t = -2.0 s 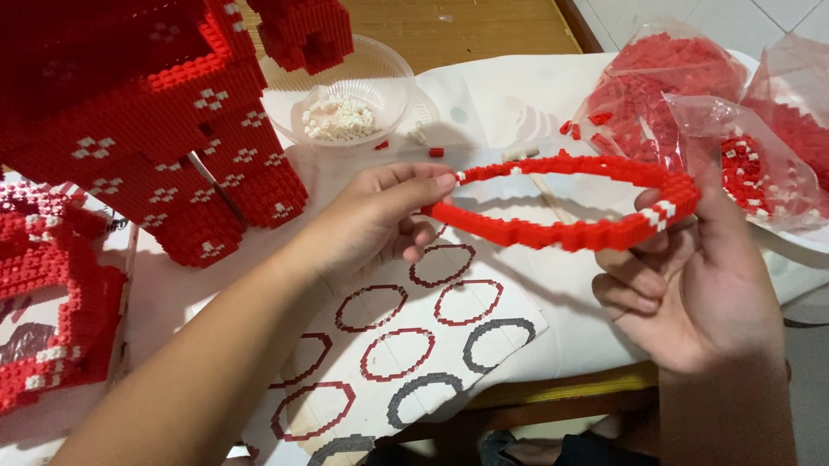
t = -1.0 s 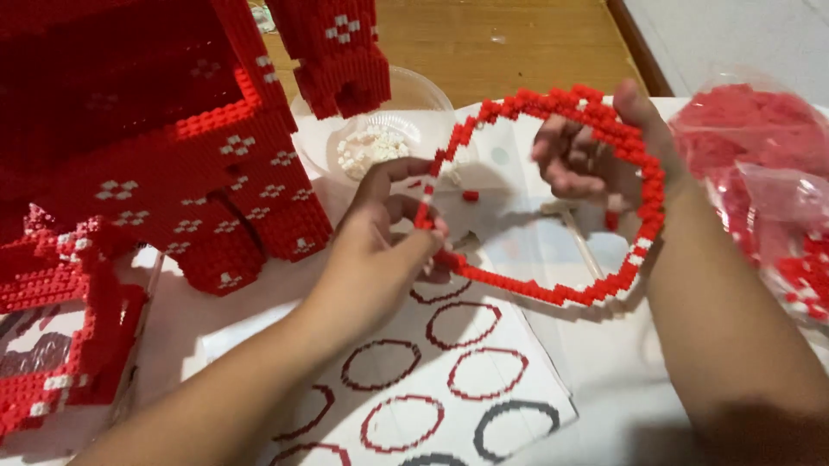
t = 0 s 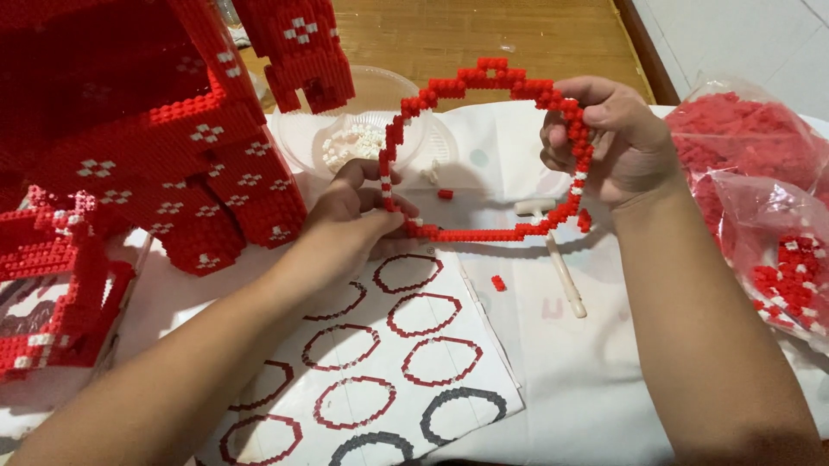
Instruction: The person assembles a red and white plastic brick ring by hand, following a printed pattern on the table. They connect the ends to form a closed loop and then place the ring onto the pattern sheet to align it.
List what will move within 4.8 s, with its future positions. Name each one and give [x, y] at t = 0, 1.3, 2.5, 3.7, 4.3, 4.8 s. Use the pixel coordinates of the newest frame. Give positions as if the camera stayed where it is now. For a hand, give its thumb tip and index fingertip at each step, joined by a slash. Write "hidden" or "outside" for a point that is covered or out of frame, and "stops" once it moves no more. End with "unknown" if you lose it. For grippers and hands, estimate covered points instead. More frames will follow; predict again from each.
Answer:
red and white brick ring: [486, 155] [480, 141] [487, 108] [486, 110] [479, 104] [466, 127]
left hand: [400, 213]/[398, 183] [369, 161]/[392, 147] [365, 152]/[390, 138] [379, 171]/[384, 126] [374, 168]/[366, 110] [353, 141]/[365, 140]
right hand: [588, 121]/[554, 98] [594, 100]/[564, 109] [607, 93]/[562, 97] [608, 101]/[560, 98] [583, 97]/[564, 82] [569, 134]/[575, 124]

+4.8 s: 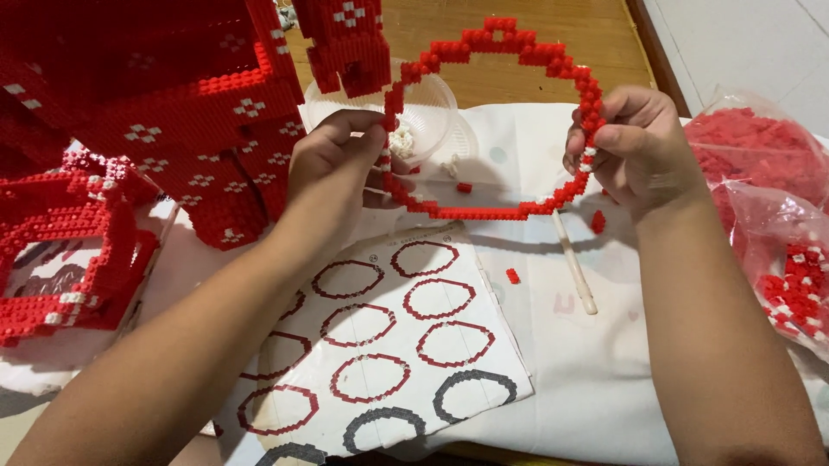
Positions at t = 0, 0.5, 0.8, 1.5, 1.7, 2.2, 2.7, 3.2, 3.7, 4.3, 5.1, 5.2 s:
red and white brick ring: [491, 123] [484, 127] [483, 128] [489, 132] [500, 191] [444, 318] [502, 194] [502, 214] [410, 312] [462, 305] [486, 313] [486, 314]
left hand: [380, 130]/[390, 130] [386, 134]/[394, 137] [398, 145]/[392, 135] [401, 149]/[397, 140] [408, 171]/[417, 174] [404, 236]/[384, 257] [416, 192]/[409, 205] [409, 227]/[401, 245] [355, 265]/[315, 265] [386, 247]/[403, 245] [400, 269]/[404, 273] [405, 272]/[400, 276]
right hand: [592, 135]/[597, 126] [579, 129]/[589, 125] [570, 132]/[589, 129] [585, 133]/[589, 130] [622, 98]/[576, 145] [529, 167]/[546, 184] [617, 109]/[548, 164] [571, 174]/[550, 174] [491, 252]/[462, 247] [517, 210]/[510, 214] [481, 256]/[478, 240] [478, 256]/[478, 241]

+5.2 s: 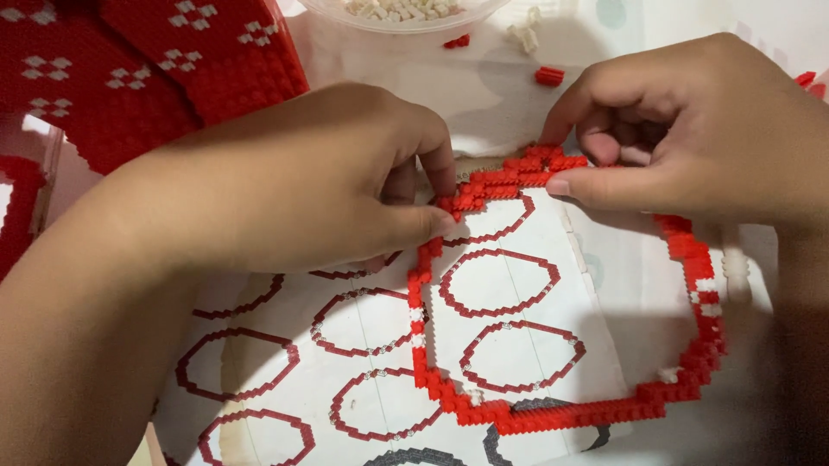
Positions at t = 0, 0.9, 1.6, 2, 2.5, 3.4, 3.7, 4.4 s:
red and white brick ring: [566, 290] [565, 294] [561, 293] [562, 289] [580, 294] [567, 295] [566, 299] [563, 311]
left hand: [438, 222]/[429, 226] [434, 202]/[422, 225] [427, 195]/[408, 225] [434, 191]/[411, 219] [451, 228]/[435, 218] [455, 255]/[451, 207] [456, 251]/[452, 204] [457, 258]/[443, 228]
right hand: [554, 186]/[555, 160] [556, 192]/[550, 151] [515, 223]/[524, 117] [490, 210]/[506, 125] [527, 197]/[489, 173] [530, 194]/[513, 176] [530, 186]/[521, 179] [560, 180]/[542, 178]

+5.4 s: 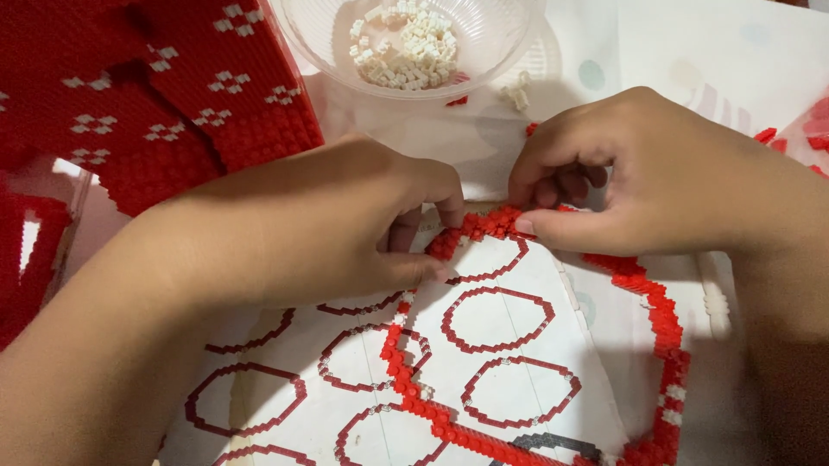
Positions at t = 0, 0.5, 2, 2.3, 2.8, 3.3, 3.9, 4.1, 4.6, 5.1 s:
red and white brick ring: [535, 347] [541, 356] [545, 358] [545, 360] [546, 361] [544, 359] [545, 358] [546, 358] [515, 345] [543, 297]
left hand: [438, 270]/[430, 257] [441, 302]/[437, 268] [449, 305]/[380, 292] [446, 307]/[377, 295] [447, 308]/[397, 288] [434, 304]/[486, 254] [424, 286]/[451, 275] [425, 290]/[474, 256] [409, 281]/[428, 258] [412, 236]/[455, 173]
right hand: [533, 225]/[523, 220] [552, 200]/[523, 211] [579, 211]/[554, 221] [598, 215]/[565, 231] [592, 221]/[552, 243] [601, 203]/[565, 221] [614, 193]/[579, 223] [604, 201]/[572, 227] [567, 236]/[559, 229] [617, 98]/[591, 141]

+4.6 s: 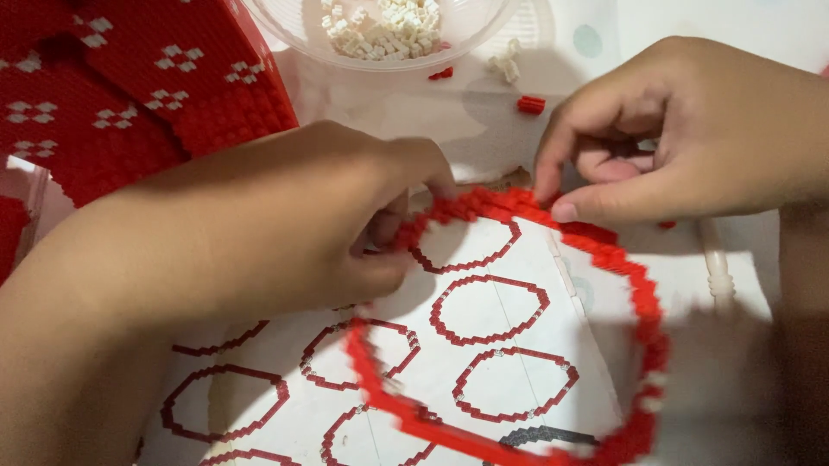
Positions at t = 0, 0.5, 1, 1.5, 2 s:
red and white brick ring: [508, 330] [536, 280] [642, 282] [647, 219] [642, 220]
left hand: [395, 267]/[414, 242] [395, 219]/[440, 150] [358, 188]/[360, 218] [359, 247]/[359, 217] [361, 247]/[357, 218]
right hand: [562, 214]/[554, 208] [613, 62]/[586, 112] [657, 132]/[643, 131] [691, 97]/[671, 101] [683, 93]/[659, 94]

